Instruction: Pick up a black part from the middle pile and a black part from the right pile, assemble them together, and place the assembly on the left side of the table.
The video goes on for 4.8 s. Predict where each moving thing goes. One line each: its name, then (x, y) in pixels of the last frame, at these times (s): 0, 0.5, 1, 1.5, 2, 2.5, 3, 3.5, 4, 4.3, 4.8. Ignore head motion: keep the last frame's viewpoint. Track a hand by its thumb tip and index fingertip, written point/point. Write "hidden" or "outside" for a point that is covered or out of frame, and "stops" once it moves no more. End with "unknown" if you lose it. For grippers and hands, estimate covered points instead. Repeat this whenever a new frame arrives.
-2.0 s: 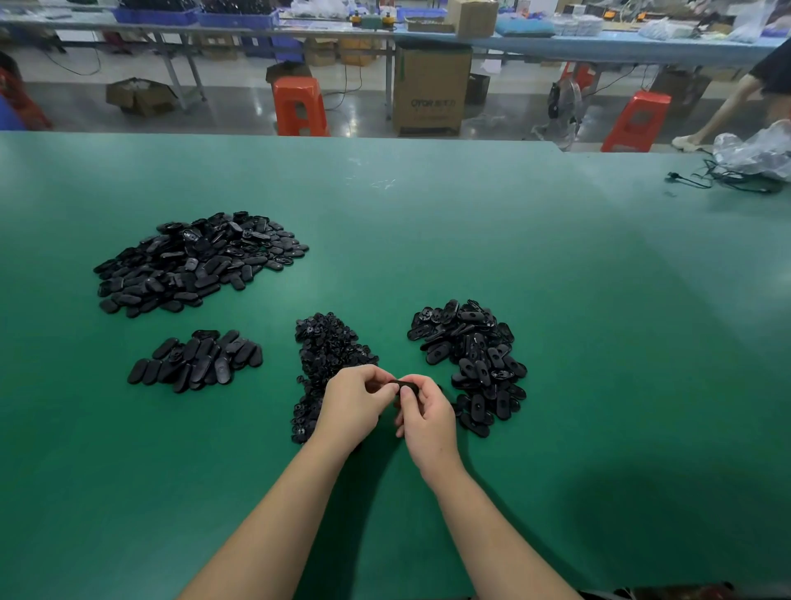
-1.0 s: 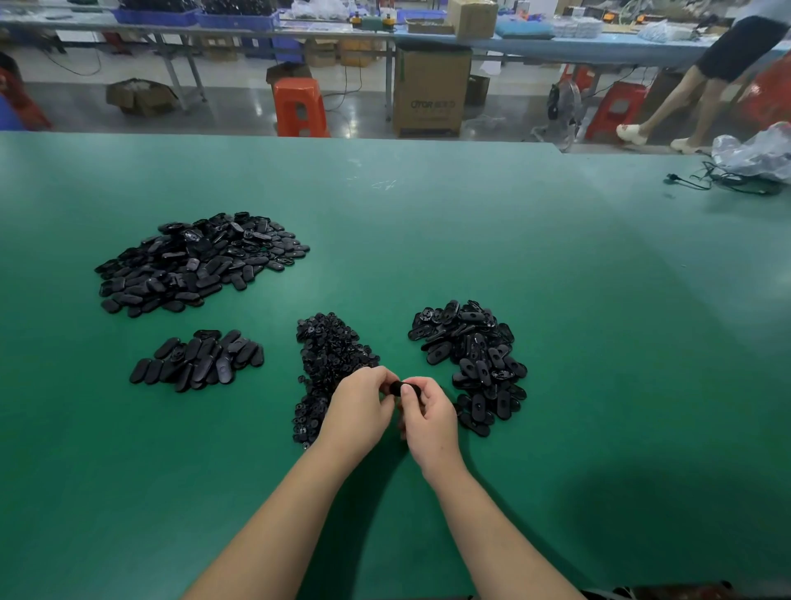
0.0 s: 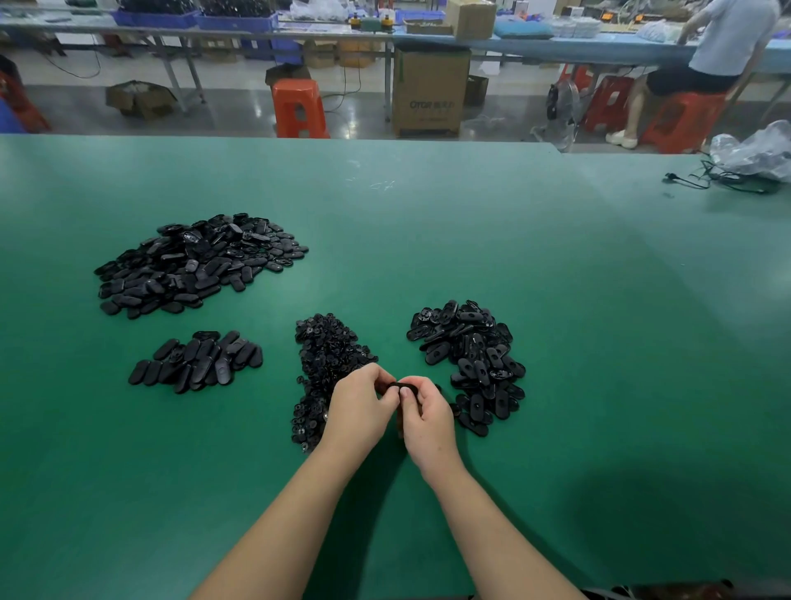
black oval plastic shell: (404, 387) (409, 385) (367, 372) (199, 372) (197, 397) stops
black oval plastic shell: hidden hidden hidden (432, 392) (432, 392) (425, 398) (415, 393) (419, 395) (413, 383) (398, 368) (406, 378)
left hand: (391, 387)/(392, 387) (401, 382)/(398, 384) (360, 384)/(361, 366) (208, 374)/(186, 360) (282, 387)/(294, 377) (285, 387)/(290, 382) (290, 384)/(289, 378) (289, 386)/(291, 387) (290, 386)/(292, 387) (287, 384)/(290, 385) (287, 391)/(291, 383)
right hand: (403, 390)/(395, 387) (411, 388)/(404, 386) (408, 382)/(400, 377) (397, 387)/(389, 390) (385, 391)/(383, 415) (427, 381)/(426, 377) (405, 396)/(416, 373) (408, 397)/(423, 388) (418, 382)/(413, 372) (400, 375)/(396, 371) (408, 383)/(406, 374)

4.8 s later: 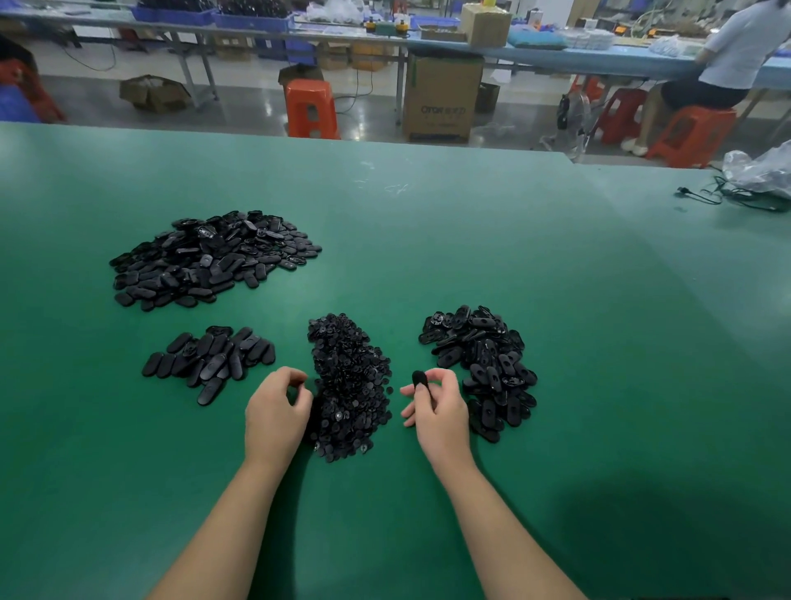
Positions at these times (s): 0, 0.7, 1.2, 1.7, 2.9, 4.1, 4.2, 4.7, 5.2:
black oval plastic shell: (420, 381) (429, 369) (404, 387) (413, 379) stops
small black round button: hidden (306, 382) (308, 380) (382, 376) hidden hidden hidden hidden hidden
left hand: (300, 390)/(304, 382) (300, 390)/(308, 386) (305, 388)/(311, 383) (378, 383)/(384, 380) (408, 388)/(408, 378) (403, 382)/(409, 377) (404, 382)/(409, 379) stops
right hand: (421, 386)/(420, 377) (431, 367)/(425, 367) (409, 390)/(408, 384) (412, 388)/(411, 378) stops

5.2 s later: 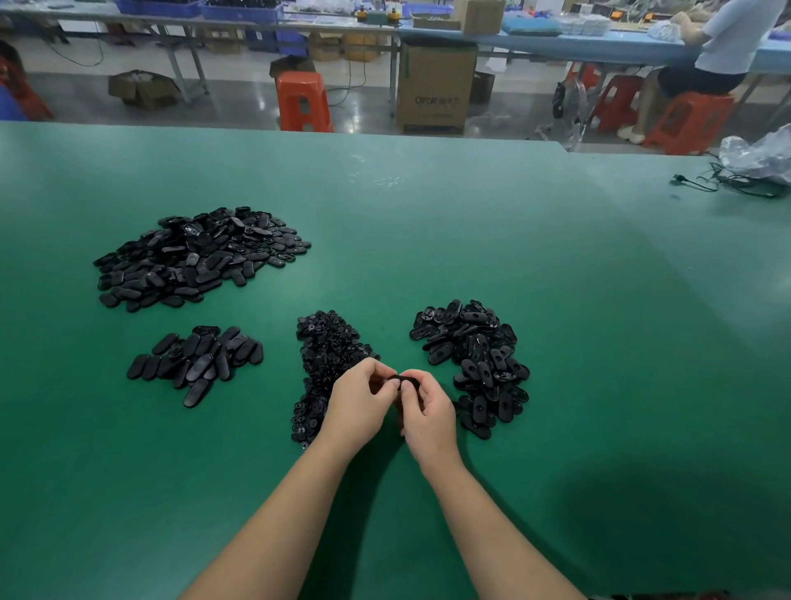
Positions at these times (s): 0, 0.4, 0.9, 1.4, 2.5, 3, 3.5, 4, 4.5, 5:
black oval plastic shell: (404, 380) (403, 381) (403, 380) (395, 381) (202, 374) stops
black oval plastic shell: hidden hidden hidden hidden (441, 414) (441, 414) (438, 417) (423, 389) (408, 374) (408, 384)
left hand: (394, 379)/(396, 380) (393, 386)/(391, 385) (394, 386)/(392, 386) (392, 384)/(395, 370) (292, 377)/(302, 358) (293, 381)/(299, 376) (299, 377)/(301, 378) (292, 370)/(291, 380) (292, 376)/(298, 371) (292, 373)/(298, 368)
right hand: (405, 383)/(397, 379) (405, 387)/(393, 378) (403, 383)/(393, 380) (407, 382)/(394, 371) (393, 396)/(379, 392) (449, 402)/(432, 385) (453, 398)/(436, 385) (428, 385)/(420, 382) (414, 378)/(414, 357) (411, 383)/(411, 389)

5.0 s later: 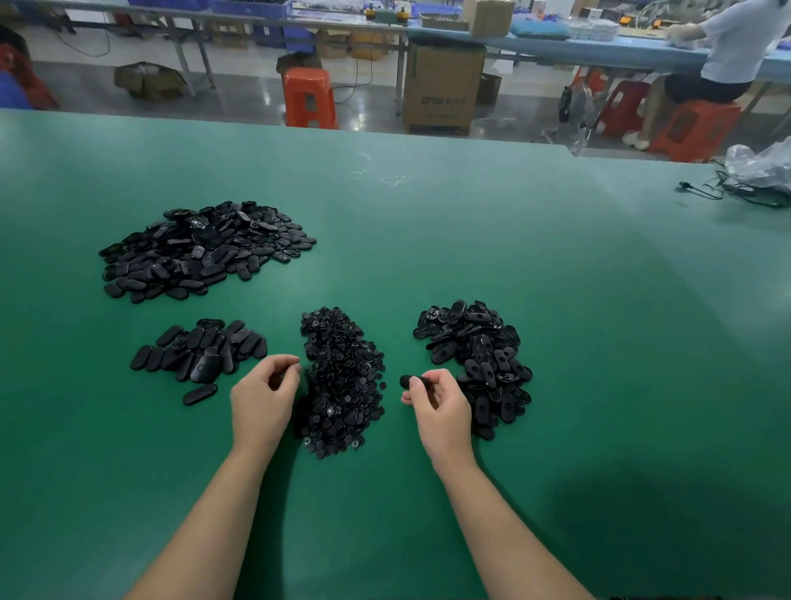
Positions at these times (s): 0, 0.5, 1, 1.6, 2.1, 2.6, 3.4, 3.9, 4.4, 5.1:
black oval plastic shell: (414, 382) (423, 383) (431, 381) (414, 383) (419, 378) (421, 375) (420, 372) (416, 377) (418, 380) (405, 381)
small black round button: (298, 362) (369, 349) (382, 361) (392, 366) (402, 376) hidden hidden hidden hidden hidden
left hand: (296, 368)/(302, 363) (364, 357)/(369, 345) (381, 367)/(383, 366) (390, 373)/(391, 371) (399, 382)/(399, 380) (409, 383)/(408, 383) (417, 378)/(409, 376) (405, 379)/(404, 380) (408, 382)/(401, 386) (399, 382)/(398, 372)
right hand: (414, 381)/(414, 387) (419, 391)/(424, 382) (419, 379)/(417, 371) (404, 385)/(408, 384) (416, 381)/(418, 378) (421, 382)/(410, 373) (422, 380)/(415, 377) (418, 382)/(409, 374) (415, 382)/(408, 379) (417, 376)/(408, 371)

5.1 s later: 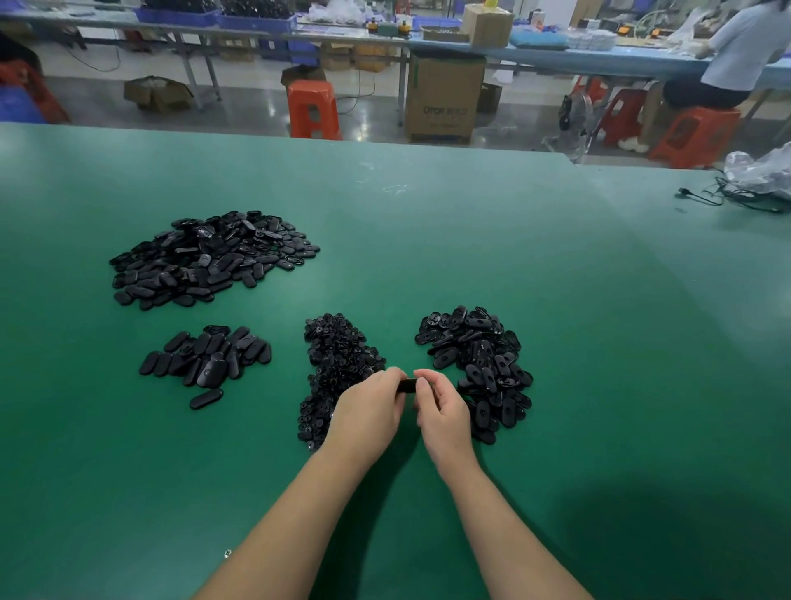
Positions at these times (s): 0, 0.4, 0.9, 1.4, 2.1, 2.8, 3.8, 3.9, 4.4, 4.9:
black oval plastic shell: (407, 386) (230, 364) (226, 357) stops
black oval plastic shell: hidden hidden hidden hidden (473, 409) (466, 412) (405, 391) (397, 390) (396, 396) (396, 400)
left hand: (401, 387)/(401, 377) (248, 370)/(236, 365) (297, 372)/(300, 365) (300, 380)/(304, 366) (306, 380)/(307, 377) (305, 381)/(308, 378) (311, 379)/(312, 381) (312, 378)/(310, 384) stops
right hand: (418, 381)/(410, 376) (413, 384)/(406, 387) (411, 389)/(403, 392) (436, 399)/(430, 390) (468, 425)/(469, 401) (462, 432)/(462, 394) (422, 393)/(407, 390) (409, 399)/(401, 387) (402, 404)/(400, 401) (402, 407)/(399, 405)

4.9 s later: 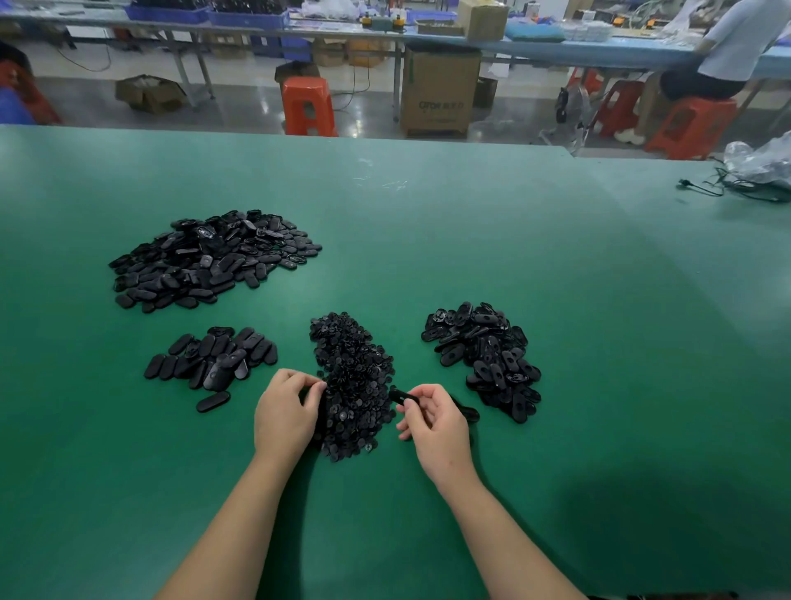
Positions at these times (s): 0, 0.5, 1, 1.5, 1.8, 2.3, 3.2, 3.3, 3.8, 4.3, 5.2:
black oval plastic shell: (404, 398) (402, 400) (406, 394) (406, 390) (408, 388) (411, 391) (419, 391) (421, 391) (420, 390) (421, 391) (340, 368)
small black round button: hidden hidden (309, 372) (395, 385) hidden hidden hidden hidden hidden hidden hidden
left hand: (317, 380)/(319, 388) (296, 389)/(307, 371) (304, 370)/(305, 382) (396, 388)/(399, 395) (401, 388)/(403, 395) (406, 389)/(400, 380) (408, 392)/(407, 394) (411, 392)/(407, 393) (410, 390)/(407, 393) (405, 388)/(409, 391) (335, 384)/(325, 370)
right hand: (410, 405)/(408, 403) (407, 404)/(406, 404) (414, 399)/(404, 388) (415, 401)/(404, 388) (414, 400)/(407, 386) (421, 399)/(410, 389) (420, 396)/(412, 390) (420, 396)/(412, 388) (419, 396)/(413, 390) (420, 395)/(415, 393) (416, 396)/(408, 388)

